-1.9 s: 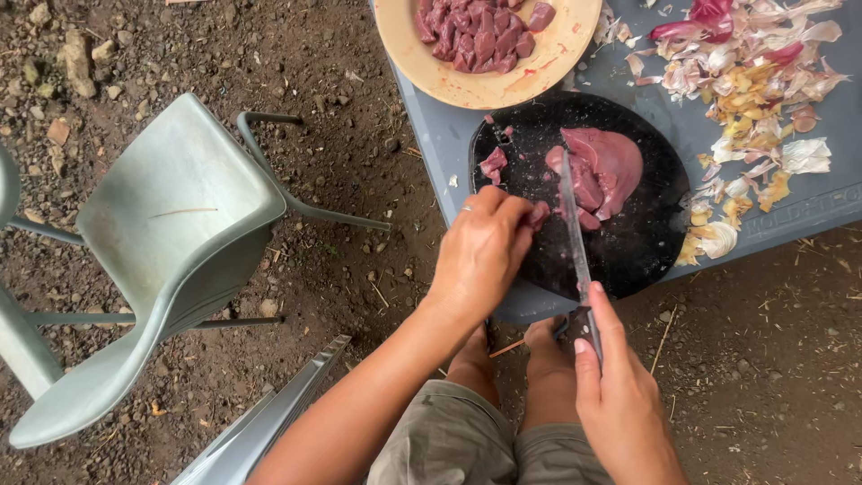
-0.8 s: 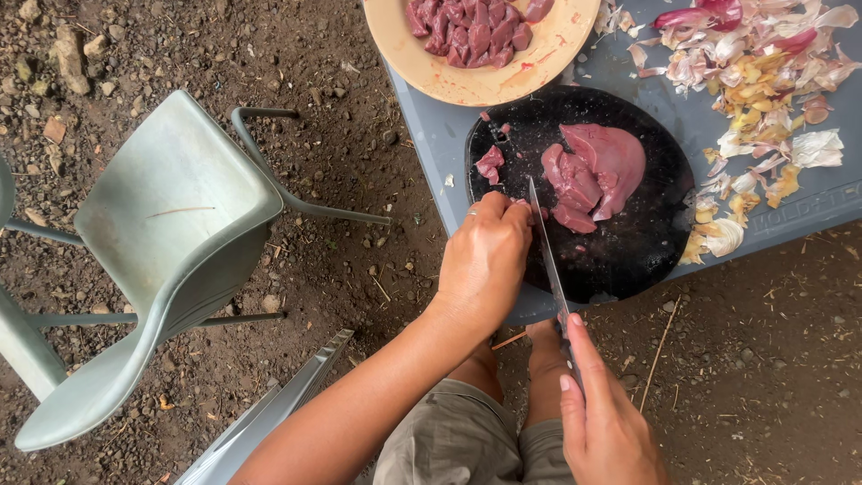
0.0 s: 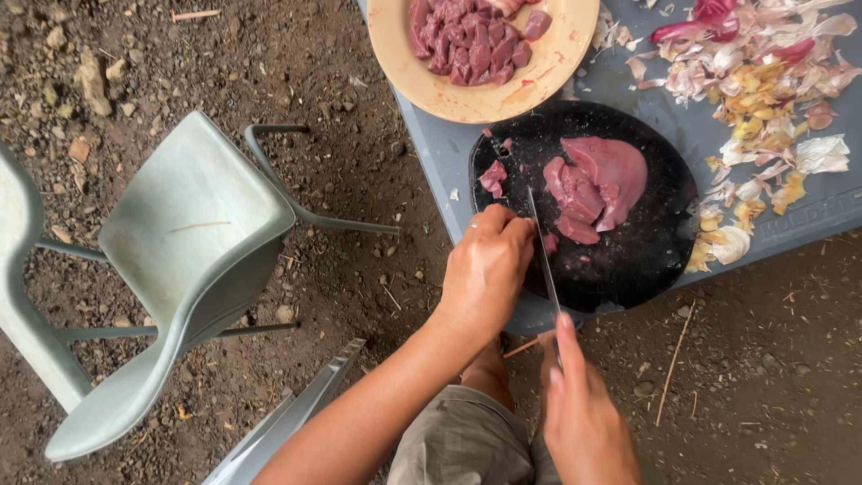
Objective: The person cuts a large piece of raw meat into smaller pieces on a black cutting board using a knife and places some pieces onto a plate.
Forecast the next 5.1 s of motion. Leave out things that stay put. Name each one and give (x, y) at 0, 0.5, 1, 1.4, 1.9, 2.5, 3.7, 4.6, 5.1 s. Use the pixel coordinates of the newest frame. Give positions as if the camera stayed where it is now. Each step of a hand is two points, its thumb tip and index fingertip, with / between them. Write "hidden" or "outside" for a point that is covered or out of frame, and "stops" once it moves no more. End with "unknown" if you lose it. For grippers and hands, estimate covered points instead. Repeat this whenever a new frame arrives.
serrated knife with dark handle: (551, 290) (573, 274) (539, 272) (538, 270) (531, 272) (583, 292) (653, 252) (574, 273) (553, 254)
small raw meat piece: (534, 224) (527, 229) (525, 225) (521, 224) (539, 250) (539, 250) hidden hidden hidden
thick raw meat slice: (576, 230) (576, 230) (576, 230) (576, 230) (576, 230) (576, 230) hidden (534, 199) (533, 200)
left hand: (531, 241)/(528, 228) (499, 233)/(501, 219) (494, 233)/(485, 229) (493, 247)/(481, 247) (471, 286)/(460, 285) (504, 193)/(502, 165) (572, 251)/(589, 227) (530, 220)/(528, 197) (523, 223)/(528, 205)
right hand: (553, 376)/(568, 311) (581, 363)/(597, 292) (556, 364)/(566, 298) (554, 358)/(563, 293) (550, 355)/(556, 296) (591, 382)/(602, 313) (641, 319)/(671, 253) (587, 358)/(598, 297) (567, 342)/(575, 277)

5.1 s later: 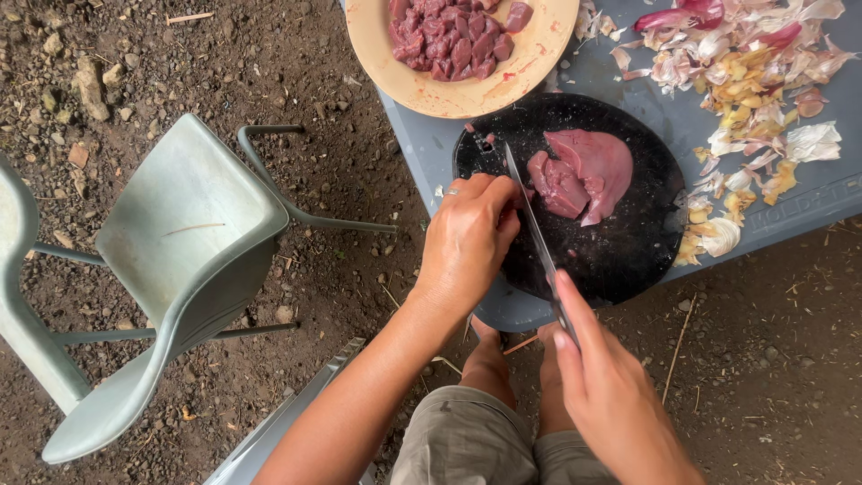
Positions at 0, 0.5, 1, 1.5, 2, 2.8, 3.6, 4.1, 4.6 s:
serrated knife with dark handle: (543, 251) (544, 276) (568, 265) (546, 271) (543, 277) (550, 283) (615, 268) (607, 271) (565, 268)
narrow raw meat strip: (537, 170) (537, 170) (537, 170) (537, 170) (537, 170) (537, 170) (537, 170) (529, 185) (520, 201)
left hand: (511, 220)/(515, 202) (504, 202)/(500, 188) (523, 226)/(520, 182) (516, 221)/(512, 202) (511, 219)/(501, 210) (507, 221)/(510, 193) (485, 153)/(499, 142) (527, 210)/(533, 179) (504, 216)/(503, 183)
right hand: (559, 338)/(565, 272) (562, 363)/(567, 296) (577, 349)/(592, 285) (557, 357)/(567, 292) (558, 368)/(563, 296) (565, 381)/(578, 323) (610, 349)/(630, 283) (603, 354)/(621, 282) (572, 351)/(585, 289)

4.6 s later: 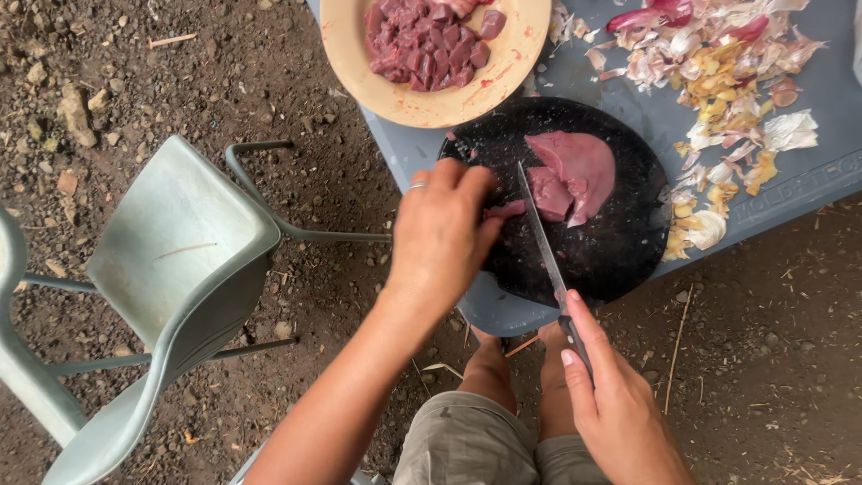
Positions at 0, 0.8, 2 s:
serrated knife with dark handle: (555, 272) (539, 256) (551, 302)
narrow raw meat strip: (505, 210) hidden (495, 179)
left hand: (491, 224)/(488, 192) (504, 203)/(501, 191) (489, 189)/(490, 169)
right hand: (566, 355)/(576, 292) (548, 343)/(559, 279) (573, 390)/(578, 328)

